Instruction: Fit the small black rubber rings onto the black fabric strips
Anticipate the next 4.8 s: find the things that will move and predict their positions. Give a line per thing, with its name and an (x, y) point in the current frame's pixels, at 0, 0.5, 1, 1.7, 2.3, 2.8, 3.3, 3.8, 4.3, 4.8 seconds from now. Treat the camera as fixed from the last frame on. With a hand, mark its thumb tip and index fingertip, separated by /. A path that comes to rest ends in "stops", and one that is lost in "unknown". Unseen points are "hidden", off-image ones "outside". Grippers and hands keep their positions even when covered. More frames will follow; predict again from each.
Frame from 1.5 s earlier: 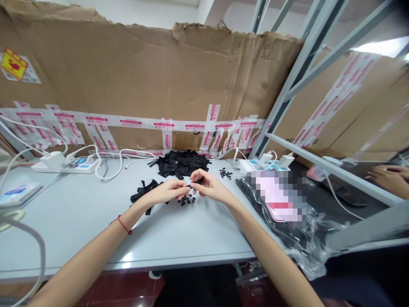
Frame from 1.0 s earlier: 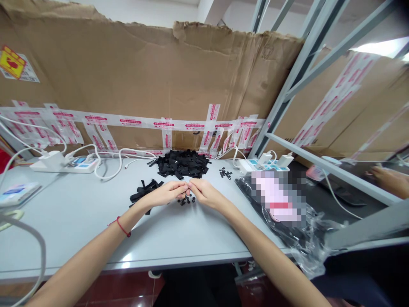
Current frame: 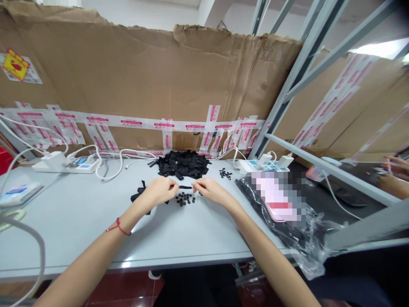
black fabric strip: hidden (184, 174) (193, 178) (190, 184) (189, 184) (187, 190) (174, 189) hidden hidden hidden
black fabric strip: hidden hidden hidden hidden hidden hidden hidden (186, 171) (193, 173) (188, 182)
left hand: (173, 187)/(170, 197) (180, 178)/(184, 177) (193, 176)/(188, 176) (192, 186)/(189, 192) (191, 184)/(189, 190) (188, 190)/(181, 196) (173, 189)/(173, 192) (185, 173)/(187, 172) (188, 172)/(189, 173) (186, 179)/(184, 188)
right hand: (194, 185)/(197, 195) (206, 183)/(203, 188) (190, 183)/(190, 174) (191, 185)/(193, 190) (189, 182)/(190, 193) (191, 182)/(194, 193) (196, 181)/(195, 188) (206, 180)/(208, 189) (201, 178)/(199, 175) (194, 182)/(194, 188)

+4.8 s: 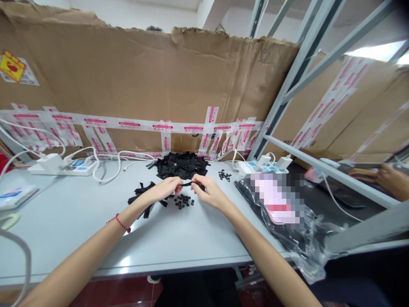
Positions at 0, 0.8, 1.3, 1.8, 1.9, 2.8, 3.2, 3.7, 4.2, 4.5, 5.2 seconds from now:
black fabric strip: (187, 184) (190, 185) (188, 188) (186, 196) (185, 197) hidden hidden hidden hidden hidden hidden
black fabric strip: hidden hidden hidden hidden hidden (180, 165) (191, 176) (188, 185) (187, 190) (187, 186) (166, 188)
left hand: (185, 181)/(183, 190) (191, 187)/(185, 199) (187, 188)/(179, 192) (185, 196)/(176, 202) (185, 197)/(176, 205) (178, 168)/(180, 169) (186, 175)/(186, 176) (186, 186)/(185, 185) (190, 191)/(189, 200) (189, 189)/(187, 198) (164, 186)/(159, 192)
right hand: (193, 184)/(193, 190) (192, 188)/(195, 196) (188, 186)/(195, 196) (191, 193)/(199, 197) (191, 195)/(198, 199) (204, 184)/(203, 189) (199, 175)/(197, 169) (192, 186)/(190, 185) (190, 189)/(192, 197) (190, 182)/(193, 193) (195, 186)/(196, 190)

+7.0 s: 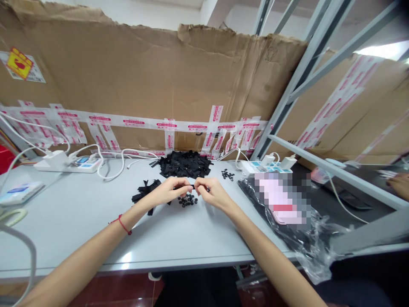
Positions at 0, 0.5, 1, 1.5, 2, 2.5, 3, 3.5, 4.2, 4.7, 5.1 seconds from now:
black fabric strip: (193, 187) (191, 187) (189, 194) (166, 188) hidden hidden hidden hidden hidden hidden hidden
black fabric strip: hidden hidden hidden hidden (202, 180) (192, 183) (189, 183) (186, 182) (188, 188) stops
left hand: (192, 188)/(189, 195) (192, 185)/(186, 196) (186, 193)/(184, 201) (167, 186)/(166, 190) (164, 193)/(165, 196) (187, 183)/(188, 180) (186, 189)/(191, 184) (183, 179)/(185, 178) (187, 188)/(188, 194) (189, 189)/(189, 197) (189, 190)/(188, 198)
right hand: (197, 188)/(198, 192) (192, 185)/(194, 195) (192, 186)/(200, 194) (205, 185)/(205, 189) (207, 182)/(200, 182) (197, 181)/(197, 182) (193, 189)/(190, 183) (192, 184)/(188, 186) (192, 190)/(193, 195) stops

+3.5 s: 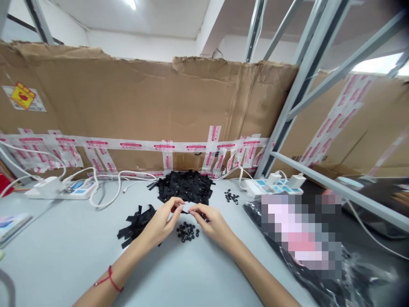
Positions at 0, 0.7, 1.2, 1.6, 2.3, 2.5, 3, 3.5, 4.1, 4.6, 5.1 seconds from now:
black fabric strip: (185, 211) (188, 220) (190, 220) (188, 222) (188, 221) (189, 222) (187, 225) (189, 228) (179, 222) (180, 217) (158, 208)
left hand: (182, 208)/(184, 206) (186, 220)/(188, 227) (188, 222)/(189, 231) (188, 224)/(189, 233) (188, 224)/(190, 234) (189, 224)/(189, 237) (188, 225)/(185, 231) (183, 227)/(188, 230) (183, 222)/(183, 227) (180, 214)/(182, 220) (160, 205)/(162, 205)
right hand: (193, 214)/(188, 216) (193, 222)/(194, 228) (191, 223)/(193, 229) (190, 223)/(193, 231) (188, 223)/(192, 230) (191, 221)/(194, 230) (191, 222)/(197, 232) (196, 224)/(196, 235) (218, 213)/(212, 216) (209, 197)/(209, 198) (211, 197)/(210, 199)

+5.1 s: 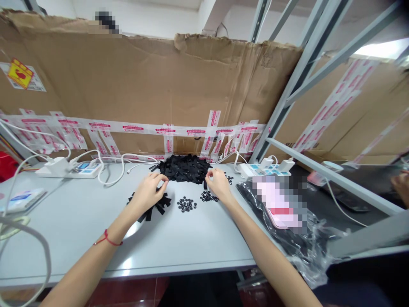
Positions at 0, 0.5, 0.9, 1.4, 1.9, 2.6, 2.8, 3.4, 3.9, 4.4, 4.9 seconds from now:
black fabric strip: (206, 181) (208, 178) (188, 196) (185, 195) (187, 193) (186, 198) (186, 195) (161, 189) hidden hidden hidden
black fabric strip: hidden hidden hidden hidden hidden hidden hidden (201, 180) (200, 182) (185, 195) (184, 190)
left hand: (162, 182)/(164, 183) (180, 189)/(182, 184) (187, 197)/(190, 197) (189, 197)/(189, 202) (186, 194)/(183, 199) (184, 200)/(187, 203) (177, 196)/(181, 199) (166, 185)/(168, 188) (185, 198)/(191, 191) (186, 192)/(185, 195) (183, 188)/(182, 191)
right hand: (208, 178)/(207, 179) (206, 179)/(206, 180) (191, 200)/(194, 196) (188, 197)/(195, 203) (188, 188)/(196, 197) (190, 194)/(195, 204) (195, 192)/(197, 196) (199, 181)/(201, 182) (200, 183)/(197, 184) (193, 196)/(188, 195) (191, 194)/(189, 193)

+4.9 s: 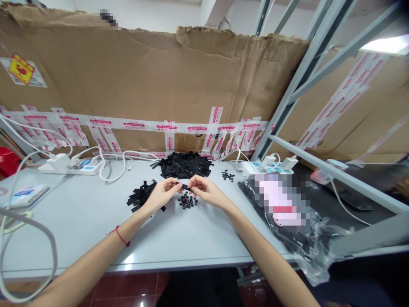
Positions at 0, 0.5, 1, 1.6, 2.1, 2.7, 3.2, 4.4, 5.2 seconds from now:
black fabric strip: (185, 187) (186, 192) (187, 189) (185, 196) (167, 187) hidden hidden hidden hidden
black fabric strip: hidden hidden hidden hidden hidden (192, 172) (183, 187) (184, 192) (162, 190)
left hand: (184, 185)/(182, 187) (190, 190)/(183, 200) (189, 188)/(183, 198) (185, 197)/(179, 203) (163, 181)/(162, 181) (176, 192)/(177, 194) (183, 188)/(184, 188) (184, 193)/(180, 200) (164, 189)/(165, 194)
right hand: (192, 191)/(189, 190) (186, 192)/(194, 199) (188, 185)/(193, 194) (188, 190)/(192, 199) unknown

